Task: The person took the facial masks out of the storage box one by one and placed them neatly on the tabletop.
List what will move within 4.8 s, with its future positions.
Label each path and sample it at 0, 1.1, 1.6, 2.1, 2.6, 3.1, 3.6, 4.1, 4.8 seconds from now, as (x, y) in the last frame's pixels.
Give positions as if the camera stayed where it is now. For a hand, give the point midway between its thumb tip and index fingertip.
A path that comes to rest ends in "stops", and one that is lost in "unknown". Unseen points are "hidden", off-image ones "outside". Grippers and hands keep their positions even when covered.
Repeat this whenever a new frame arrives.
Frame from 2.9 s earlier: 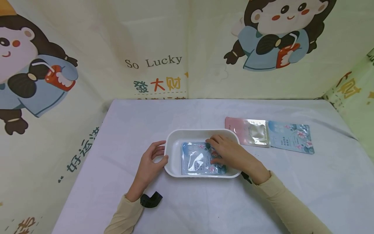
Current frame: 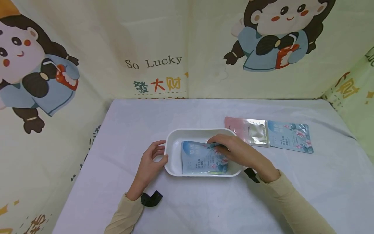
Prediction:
blue floral facial mask packet: (205, 157) (215, 148) (222, 142) (230, 139) (238, 137) (245, 137) (252, 138) (261, 137) (270, 138)
right hand: (213, 150) (225, 142) (234, 136) (242, 133) (251, 131) (258, 131) (266, 132) (275, 132) (285, 132)

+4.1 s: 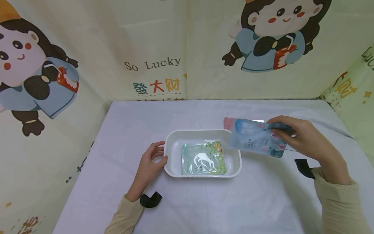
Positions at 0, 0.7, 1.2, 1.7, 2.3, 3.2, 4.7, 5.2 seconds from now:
blue floral facial mask packet: (259, 137) (267, 137) (269, 140) (263, 142) (259, 151) (256, 156) stops
right hand: (273, 131) (283, 131) (283, 133) (277, 137) (270, 142) (262, 148) (262, 141) (256, 137)

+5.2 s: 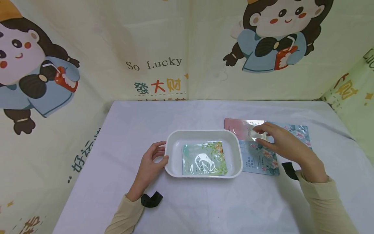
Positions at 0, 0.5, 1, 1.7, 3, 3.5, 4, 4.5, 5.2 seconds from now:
right hand: (257, 138) (248, 138) (237, 139) (227, 141) (210, 150) (209, 152) (208, 154) (208, 154) (209, 151)

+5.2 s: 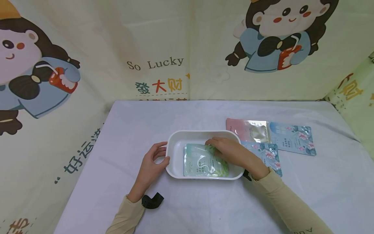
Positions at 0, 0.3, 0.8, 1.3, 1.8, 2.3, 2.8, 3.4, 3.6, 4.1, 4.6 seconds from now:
green facial mask packet: (206, 161) (206, 161) (206, 161) (207, 160) (209, 156) (214, 153) (219, 149) (222, 145) (223, 144) (230, 143) (237, 143)
right hand: (210, 151) (210, 151) (211, 151) (213, 150) (216, 147) (222, 144) (228, 141) (233, 138) (235, 137) (241, 135) (249, 134)

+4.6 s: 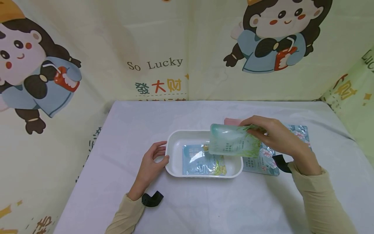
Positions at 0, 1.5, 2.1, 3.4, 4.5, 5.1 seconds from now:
green facial mask packet: (236, 140) (260, 141) (271, 142) (288, 151) (295, 159) (297, 161)
right hand: (247, 132) (273, 133) (285, 134) (300, 141) (304, 149) (303, 152)

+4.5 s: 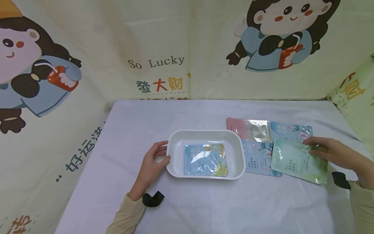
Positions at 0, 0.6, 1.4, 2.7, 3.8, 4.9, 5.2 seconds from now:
green facial mask packet: (300, 161) (300, 160) (300, 159) (309, 166) stops
right hand: (308, 150) (308, 153) (311, 152) (299, 138) (276, 133) (247, 138) (241, 140)

